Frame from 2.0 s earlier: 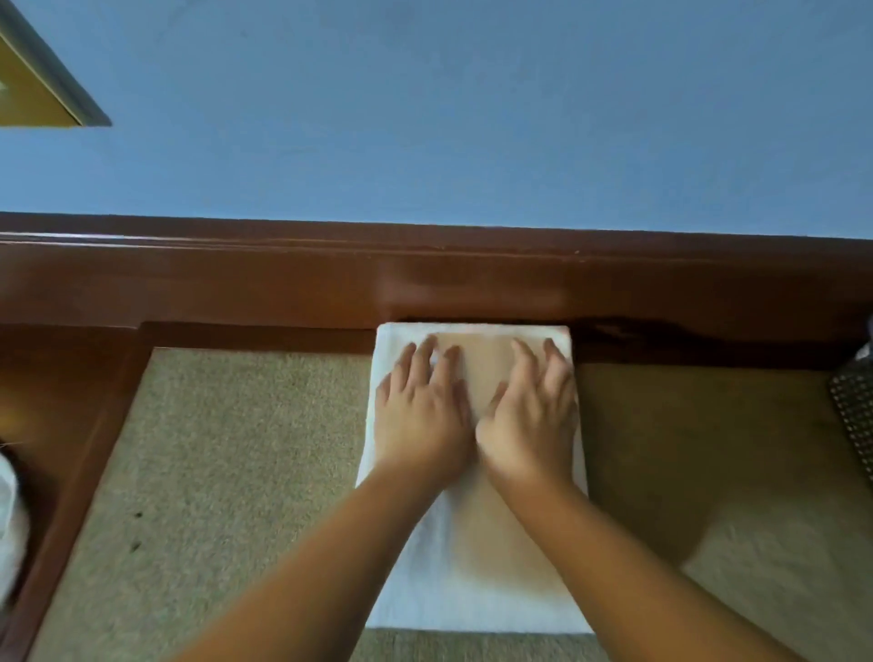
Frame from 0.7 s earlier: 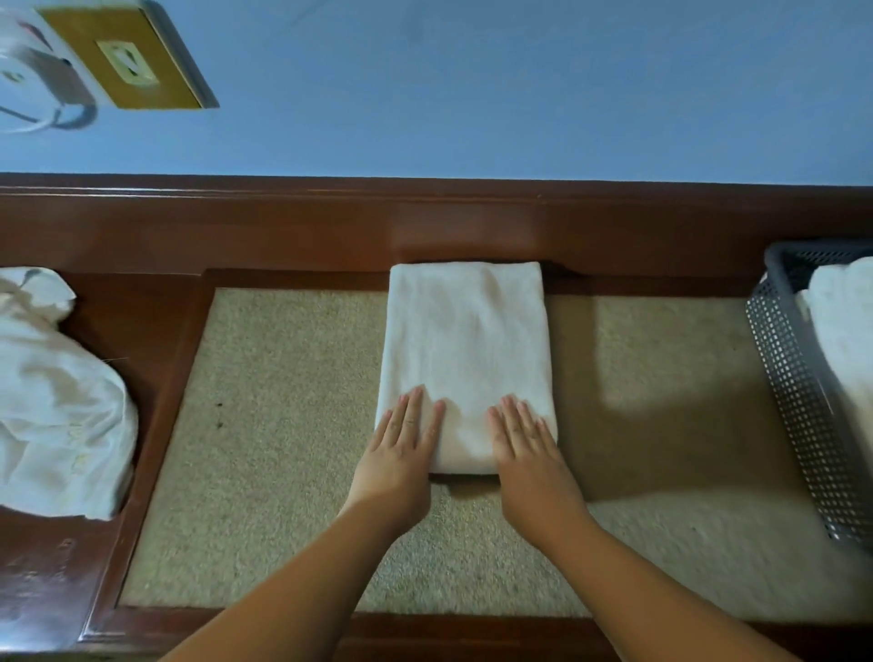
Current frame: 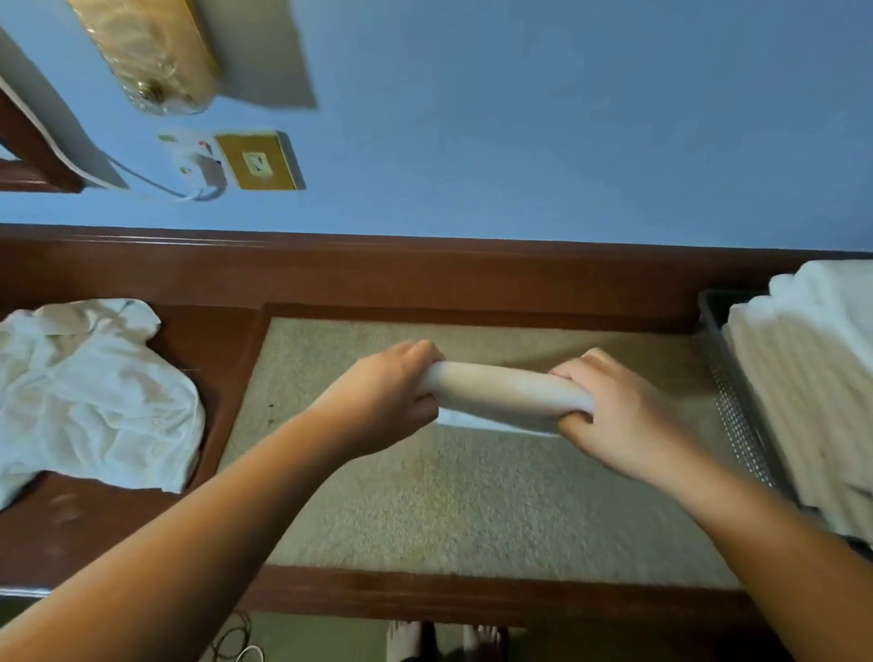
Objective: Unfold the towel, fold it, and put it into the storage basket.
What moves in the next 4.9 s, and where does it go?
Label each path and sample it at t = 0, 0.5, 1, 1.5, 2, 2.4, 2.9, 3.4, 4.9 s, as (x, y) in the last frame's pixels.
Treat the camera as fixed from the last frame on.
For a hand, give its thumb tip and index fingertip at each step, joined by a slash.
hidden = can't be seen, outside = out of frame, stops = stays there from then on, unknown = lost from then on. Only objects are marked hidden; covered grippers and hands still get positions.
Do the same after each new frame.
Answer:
folded white hotel towel: (502, 399) (500, 445) (485, 433) (490, 436) (619, 369) outside outside outside hidden
left hand: (432, 396)/(439, 369) (434, 369)/(432, 350) (440, 399)/(412, 405) (438, 414)/(429, 438) (557, 303)/(545, 336) outside outside outside (361, 438)/(296, 399)
right hand: (566, 413)/(549, 390) (562, 371)/(554, 350) (531, 394)/(548, 387) (554, 413)/(561, 436) (761, 316)/(747, 353) outside outside outside (453, 356)/(442, 292)

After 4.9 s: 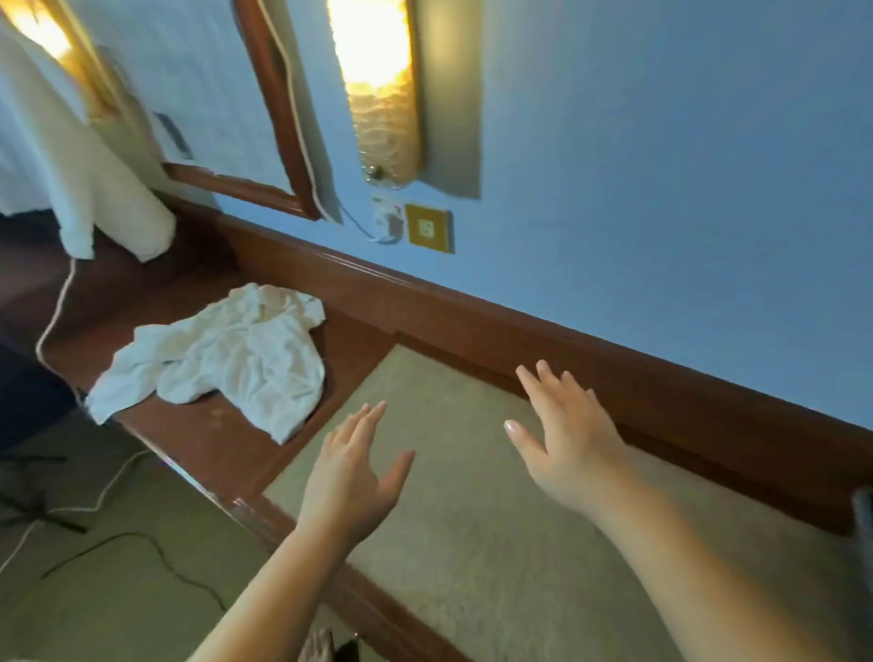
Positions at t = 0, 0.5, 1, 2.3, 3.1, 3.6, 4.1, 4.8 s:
loose white hotel towel: (229, 355) (229, 355) (223, 344) (353, 250) (345, 246) (421, 261) (579, 440) outside
left hand: (413, 449)/(383, 399) (194, 384)/(184, 361) (247, 410)/(252, 382) (421, 212)/(404, 157) outside unknown
right hand: (510, 416)/(523, 361) (239, 392)/(254, 367) (270, 387)/(273, 383) outside unknown

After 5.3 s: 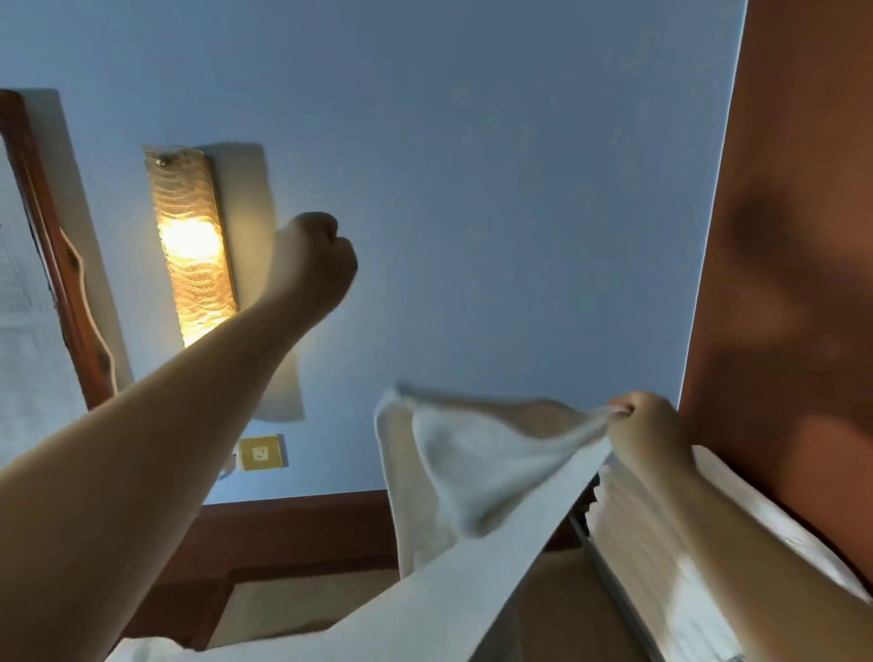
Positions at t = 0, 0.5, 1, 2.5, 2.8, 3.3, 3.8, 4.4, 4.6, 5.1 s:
loose white hotel towel: (464, 560) (438, 549) (430, 544) (351, 531) (395, 525) (389, 549) (358, 566) (460, 568) (476, 592) (401, 627)
left hand: (329, 264)/(326, 264) (496, 358)/(450, 357) (421, 363)/(423, 377) (349, 364)/(336, 340) (412, 351)/(394, 370) (355, 339)/(348, 346) (276, 422)/(275, 423) (433, 386)/(407, 409) (428, 399)/(396, 405) (310, 421)/(287, 437)
right hand: (621, 419)/(603, 413) (464, 323)/(461, 328) (457, 329)/(461, 334) (433, 308)/(434, 322) (412, 306)/(428, 323) (448, 468)/(488, 478) (490, 380)/(506, 406) (466, 366)/(481, 365) (510, 457)/(532, 465) (527, 501)/(542, 511)

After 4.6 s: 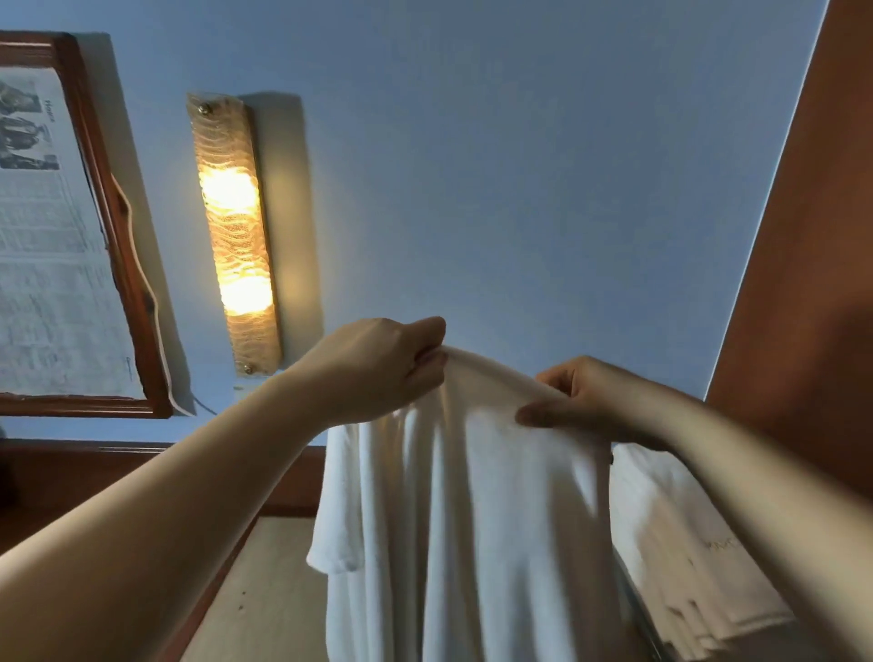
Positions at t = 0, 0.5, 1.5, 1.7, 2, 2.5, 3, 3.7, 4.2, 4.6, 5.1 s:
loose white hotel towel: (471, 532) (399, 557) (353, 554) (371, 570) (357, 615) (365, 572) (379, 568) (382, 572) (366, 559) (368, 557) (359, 556)
left hand: (440, 350)/(409, 353) (328, 365)/(306, 377) (362, 399)/(335, 405) (362, 419)/(349, 415) (315, 441)/(359, 405) (343, 407)/(375, 377) (324, 463)/(340, 446) (326, 412)/(327, 419) (375, 414)/(381, 403) (356, 445)/(361, 449) (371, 435)/(387, 435)
right hand: (516, 414)/(539, 425) (530, 459)/(545, 471) (493, 492)/(522, 510) (499, 471)/(484, 458) (490, 495)/(457, 469) (400, 468)/(407, 467) (425, 431)/(434, 441) (457, 423)/(464, 432) (390, 423)/(405, 437) (386, 423)/(397, 437) (377, 418)/(391, 432)

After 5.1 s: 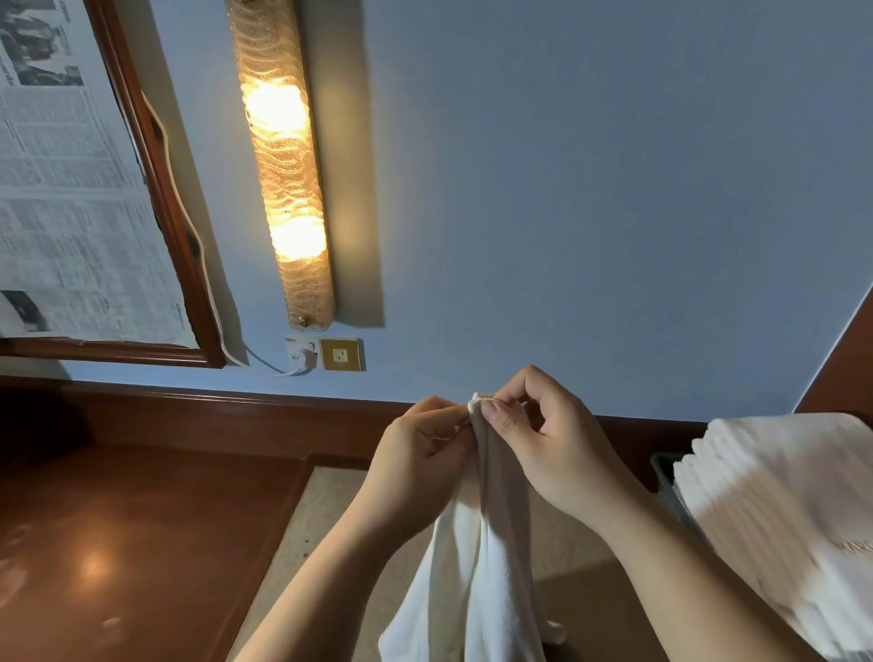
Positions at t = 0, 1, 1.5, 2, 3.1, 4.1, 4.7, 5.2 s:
loose white hotel towel: (477, 573) (511, 599) (518, 612) (580, 647) outside outside outside outside
left hand: (477, 420)/(497, 421) (503, 482)/(499, 475) (524, 472)/(510, 467) (548, 563)/(534, 596) (315, 591)/(361, 598) (198, 611)/(282, 601) outside outside
right hand: (488, 403)/(505, 420) (503, 396)/(499, 400) (527, 391)/(515, 388) (597, 411)/(576, 392) (764, 412)/(734, 409) (790, 655)/(830, 639) outside outside

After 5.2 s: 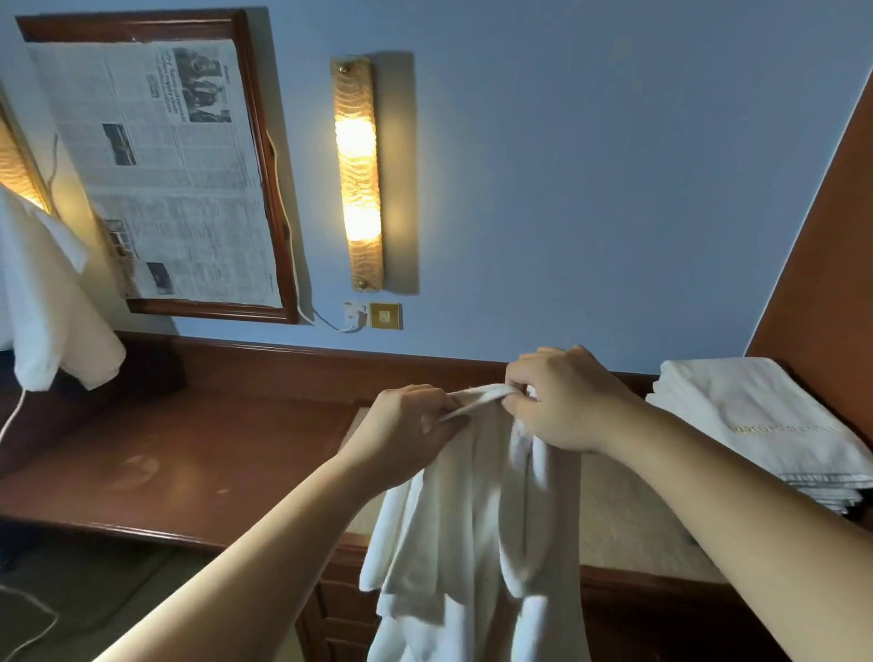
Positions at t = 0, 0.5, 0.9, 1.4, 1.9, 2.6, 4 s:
loose white hotel towel: (484, 546) (497, 539) (484, 555) (490, 563) (484, 555) (491, 578) (499, 485)
left hand: (462, 419)/(453, 418) (404, 461)/(410, 445) (405, 471)/(375, 480) (390, 495)/(362, 503) (372, 494)/(373, 490) (384, 484)/(380, 482) (417, 411)/(409, 414)
right hand: (508, 390)/(530, 403) (520, 399)/(545, 409) (527, 427)/(551, 433) (529, 425)/(549, 434) (527, 439)/(551, 446) (585, 513)/(593, 496) (598, 433)/(602, 442)

